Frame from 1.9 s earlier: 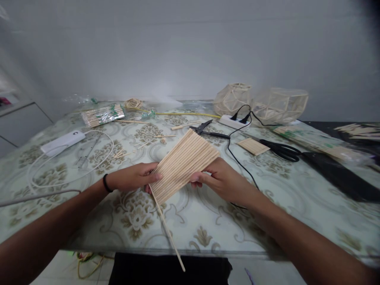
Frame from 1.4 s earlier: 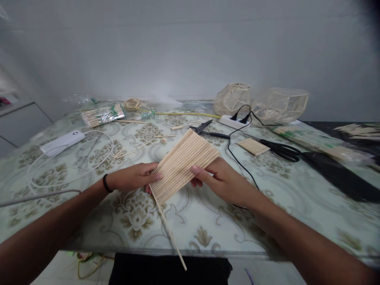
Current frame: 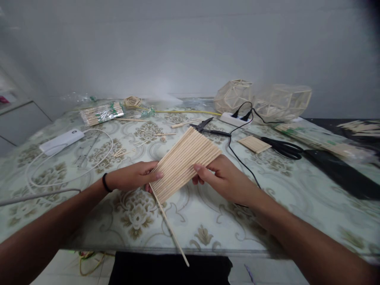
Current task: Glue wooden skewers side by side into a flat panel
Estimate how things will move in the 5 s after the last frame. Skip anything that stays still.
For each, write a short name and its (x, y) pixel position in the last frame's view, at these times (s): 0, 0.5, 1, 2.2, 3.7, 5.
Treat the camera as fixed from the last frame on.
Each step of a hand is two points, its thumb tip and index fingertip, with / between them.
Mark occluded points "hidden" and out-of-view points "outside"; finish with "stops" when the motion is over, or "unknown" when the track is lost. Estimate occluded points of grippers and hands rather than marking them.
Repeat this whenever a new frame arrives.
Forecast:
right hand: (192, 165)/(198, 186) (191, 162)/(197, 185) (190, 162)/(197, 184) (189, 164)/(197, 185) (188, 165)/(197, 184) (185, 173)/(194, 187)

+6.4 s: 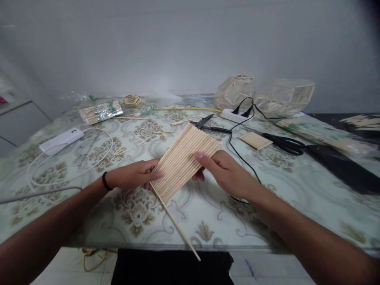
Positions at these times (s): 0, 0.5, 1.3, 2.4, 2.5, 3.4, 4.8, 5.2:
wooden skewer panel with protruding cross stick: (185, 160) (185, 162) (186, 165) (188, 166) stops
left hand: (166, 175)/(165, 177) (165, 175)/(163, 177) (166, 178)/(158, 182) (166, 180)/(161, 184) stops
right hand: (192, 151)/(196, 179) (197, 148)/(202, 178) (202, 143)/(203, 178) (198, 154)/(199, 181) (199, 156)/(199, 183) (188, 170)/(188, 180) (185, 174)/(176, 170) (185, 174)/(174, 169)

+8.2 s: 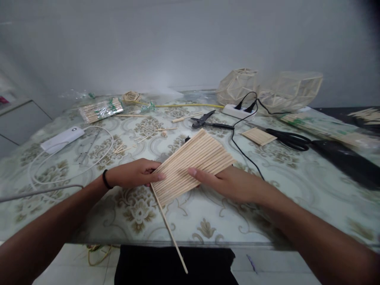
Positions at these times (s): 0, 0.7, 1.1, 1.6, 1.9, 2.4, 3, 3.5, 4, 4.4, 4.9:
right hand: (186, 172)/(179, 172) (186, 166)/(179, 165) (185, 167)/(176, 162) (185, 167)/(176, 161) (186, 168)/(177, 162) (186, 168)/(177, 162) (187, 168)/(178, 162) (187, 168)/(182, 168) (187, 170)/(181, 169) stops

